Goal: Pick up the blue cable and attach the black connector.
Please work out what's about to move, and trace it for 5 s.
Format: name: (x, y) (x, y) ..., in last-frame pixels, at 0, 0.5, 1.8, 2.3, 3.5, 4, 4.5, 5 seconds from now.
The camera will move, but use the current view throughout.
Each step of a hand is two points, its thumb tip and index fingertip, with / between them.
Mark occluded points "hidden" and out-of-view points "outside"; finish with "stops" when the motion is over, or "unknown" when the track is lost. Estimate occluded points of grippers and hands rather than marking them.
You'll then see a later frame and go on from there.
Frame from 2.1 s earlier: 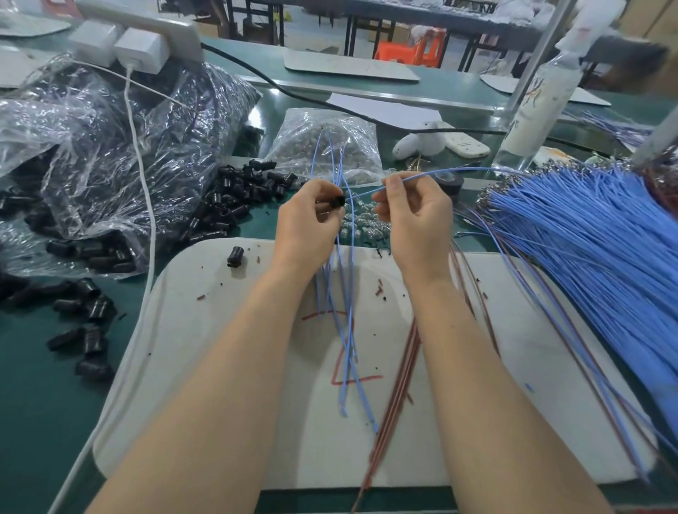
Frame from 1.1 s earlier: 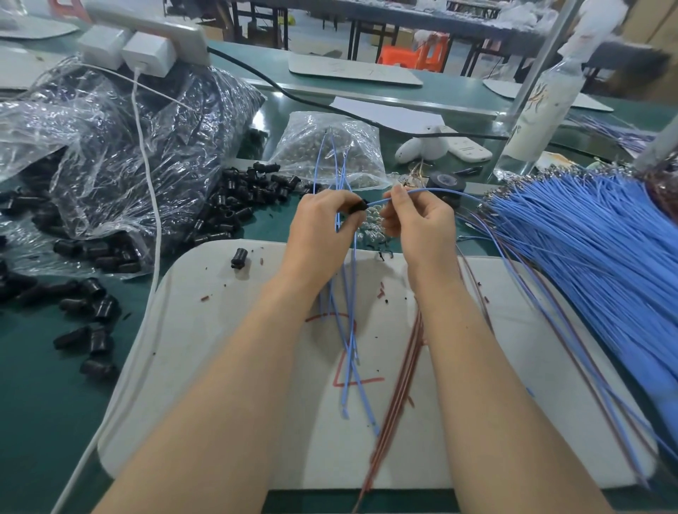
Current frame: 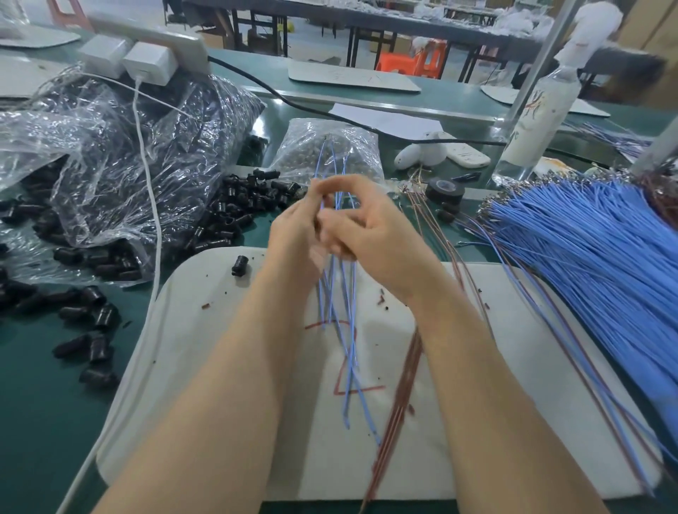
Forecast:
black connector: (347, 203) (328, 189) (340, 188) (340, 187) hidden hidden (330, 191) (309, 196)
blue cable: (391, 279) (326, 363) (337, 371) (343, 371) (347, 364) (348, 363) (344, 371) (302, 366)
left hand: (323, 186)/(344, 195) (328, 190)/(338, 197) (336, 197)/(341, 203) (338, 194)/(342, 201) unknown
right hand: (324, 216)/(311, 196) (336, 218)/(334, 226) (337, 230)/(332, 239) (341, 226)/(336, 234) (350, 224)/(343, 232) (354, 218)/(345, 229) (335, 225)/(328, 242) (402, 246)/(417, 244)

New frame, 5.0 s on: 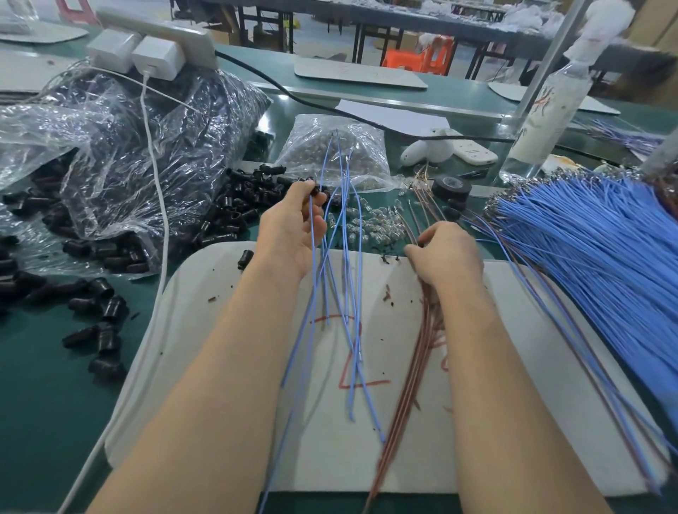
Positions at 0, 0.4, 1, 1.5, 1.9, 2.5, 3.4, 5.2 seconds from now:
black connector: (315, 191) (331, 187) (408, 221) (392, 220) (379, 210) (377, 214) (375, 217) hidden
blue cable: (306, 360) (318, 333) (331, 352) (322, 350) (317, 350) (307, 358) (280, 489) hidden
brown cable: hidden (427, 312) (376, 289) (428, 208) (457, 188) (508, 155) (503, 159) (351, 346)
left hand: (318, 185)/(321, 196) (331, 183)/(337, 191) (403, 231)/(414, 233) (389, 226)/(396, 229) (378, 218)/(382, 218) (378, 223)/(378, 217) (373, 222)/(377, 216) unknown
right hand: (407, 242)/(422, 240) (440, 221)/(441, 227) (458, 193)/(469, 187) (465, 181)/(448, 180) (397, 198)/(385, 211) (433, 183)/(421, 185) (411, 186)/(400, 198) (345, 221)/(345, 233)

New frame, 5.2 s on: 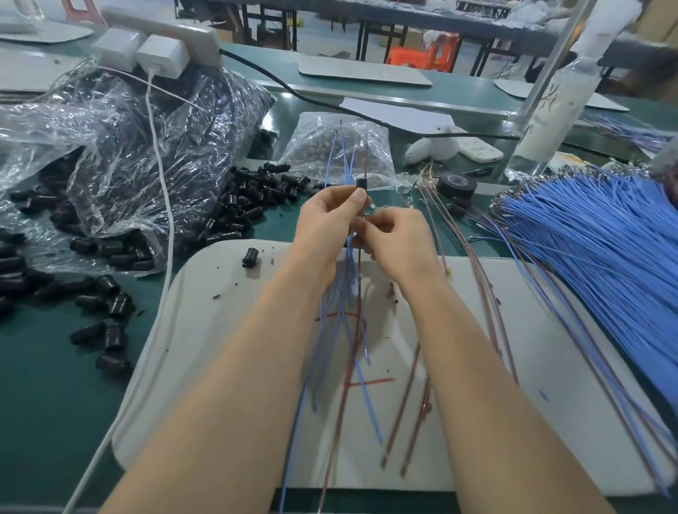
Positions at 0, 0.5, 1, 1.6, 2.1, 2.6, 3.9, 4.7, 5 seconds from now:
black connector: hidden hidden (328, 169) (321, 175) (369, 194) (377, 211) (276, 167) (375, 197) (371, 198)
blue cable: hidden hidden (312, 344) (312, 358) (311, 359) (307, 362) (305, 350) (308, 359) (301, 462)
brown cable: (355, 344) (369, 339) (368, 333) (307, 348) (304, 348) (302, 367) (300, 340) (309, 408) (310, 446)
right hand: (349, 219)/(349, 232) (331, 241)/(329, 255) (325, 254)/(327, 267) (293, 272)/(314, 300) (363, 215)/(362, 223) (380, 222)/(374, 221) (367, 207)/(351, 204) (391, 198)/(375, 189) (367, 201)/(368, 200)

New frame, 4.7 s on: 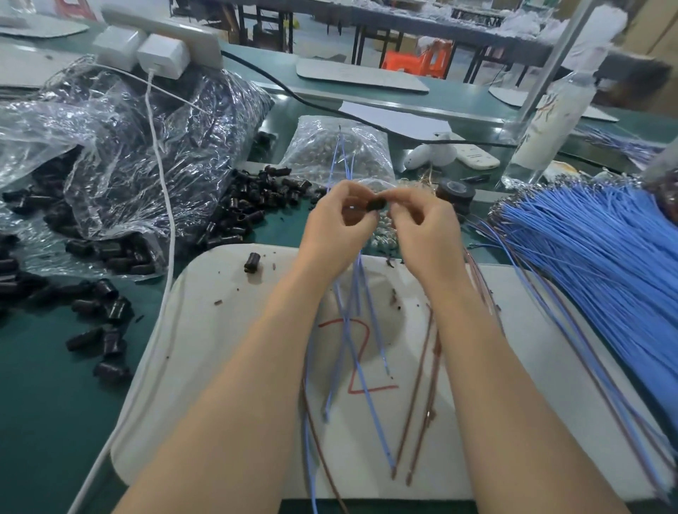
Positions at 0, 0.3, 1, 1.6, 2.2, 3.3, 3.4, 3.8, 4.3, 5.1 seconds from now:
black connector: (376, 203) (372, 205) (364, 208) (352, 187) (354, 192) (370, 198) (376, 200) (373, 206) (373, 209) (372, 212)
blue cable: (307, 366) (300, 470) (294, 475) (306, 363) (325, 363) (338, 361) (338, 361) (334, 364) (324, 380) (311, 392)
brown cable: (308, 415) (309, 454) (306, 453) (305, 352) (323, 352) (334, 351) (333, 350) (326, 353) (315, 364) (306, 408)
left hand: (372, 215)/(376, 201) (364, 226)/(366, 212) (349, 219)/(365, 210) (364, 195)/(358, 192) (367, 194)/(362, 202) (375, 209)/(377, 199) (378, 212)/(382, 199) (372, 217)/(382, 201) (375, 220)/(372, 191) (353, 225)/(363, 223)
right hand: (392, 205)/(376, 196) (369, 208)/(369, 206) (364, 213)/(359, 193) (376, 220)/(359, 213) (358, 222)/(350, 225) (367, 221)/(360, 228) (374, 221)/(366, 225) (396, 213)/(385, 198) (376, 207)/(382, 207) (358, 216)/(367, 208)

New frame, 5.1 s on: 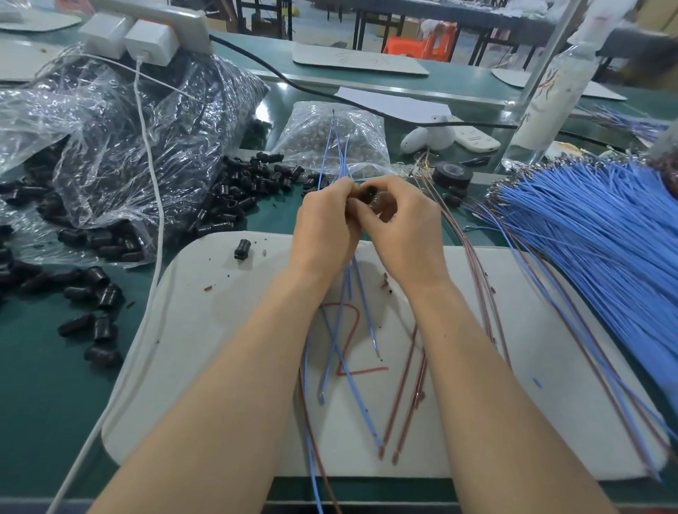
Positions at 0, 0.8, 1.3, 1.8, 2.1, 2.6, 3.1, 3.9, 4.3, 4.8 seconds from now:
black connector: (366, 195) (363, 192) (356, 193) (351, 197) (352, 199) (372, 209) (359, 203) (358, 197) (370, 199) (374, 199)
blue cable: (306, 376) (305, 439) (304, 438) (306, 442) (308, 441) (296, 470) (293, 454) (291, 453) (291, 455) (286, 478)
brown cable: (302, 392) (310, 431) (309, 430) (312, 434) (313, 433) (292, 438) (292, 432) (298, 450) (299, 456) (291, 475)
small metal contact piece: hidden hidden (375, 191) (364, 192) (363, 195) (382, 206) (386, 198) (371, 194) (383, 194) (386, 193)
left hand: (346, 209)/(357, 206) (346, 206)/(364, 194) (349, 195)/(351, 196) (347, 195)/(348, 199) (343, 196)/(345, 199) (365, 214)/(373, 203) (353, 209)/(362, 197) (349, 206)/(366, 191) (365, 202)/(377, 188) (370, 205)/(376, 196)
right hand: (350, 198)/(360, 190) (357, 197)/(365, 193) (383, 185)/(378, 178) (371, 186)/(367, 185) (370, 192)/(367, 195) (387, 204)/(383, 202) (393, 198)/(389, 190) (381, 192)/(372, 187) (389, 190)/(385, 184) (389, 187)/(389, 188)

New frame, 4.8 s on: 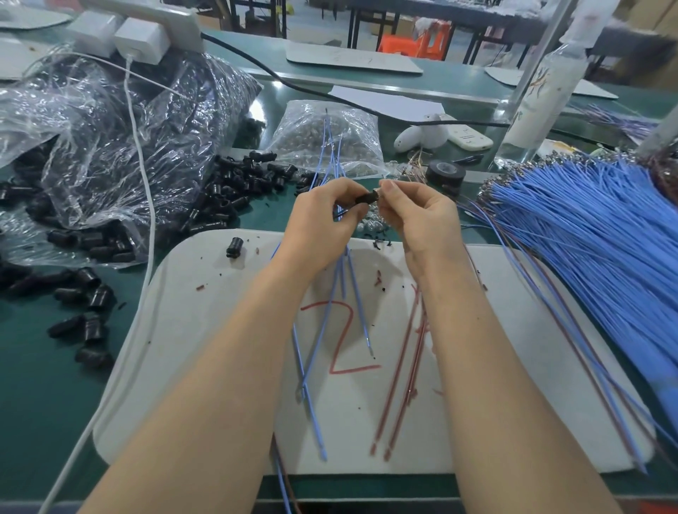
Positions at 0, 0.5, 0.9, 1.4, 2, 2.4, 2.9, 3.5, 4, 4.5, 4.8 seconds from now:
black connector: (367, 198) (366, 199) (360, 204) (344, 189) (345, 189) (345, 193) (348, 192) (360, 198) (366, 202) stops
blue cable: (280, 477) (277, 477) (278, 474) (277, 443) (278, 445) (280, 443) (281, 446) (283, 445) (281, 452) (284, 455) (277, 467)
brown cable: (285, 474) (283, 473) (284, 474) (285, 434) (287, 435) (290, 438) (289, 437) (290, 439) (236, 277) (240, 273) (234, 278)
small metal contact piece: (378, 192) (376, 196) hidden hidden hidden hidden (358, 190) hidden hidden hidden hidden
left hand: (363, 204)/(369, 195) (362, 204)/(368, 195) (357, 209)/(363, 200) (338, 198)/(347, 184) (338, 200)/(348, 185) (337, 204)/(350, 190) (341, 201)/(353, 187) (353, 204)/(366, 192) (364, 204)/(372, 197) (368, 204)/(373, 198) (374, 207)/(368, 209)
right hand: (381, 186)/(381, 187) (377, 188)/(379, 189) (370, 190)/(368, 196) (384, 213)/(370, 203) (369, 222)/(373, 214) (376, 206)/(374, 204) (366, 195)/(355, 181) (376, 190)/(370, 187) (379, 194)/(377, 190) (379, 190)/(371, 197) (376, 193)/(368, 204)

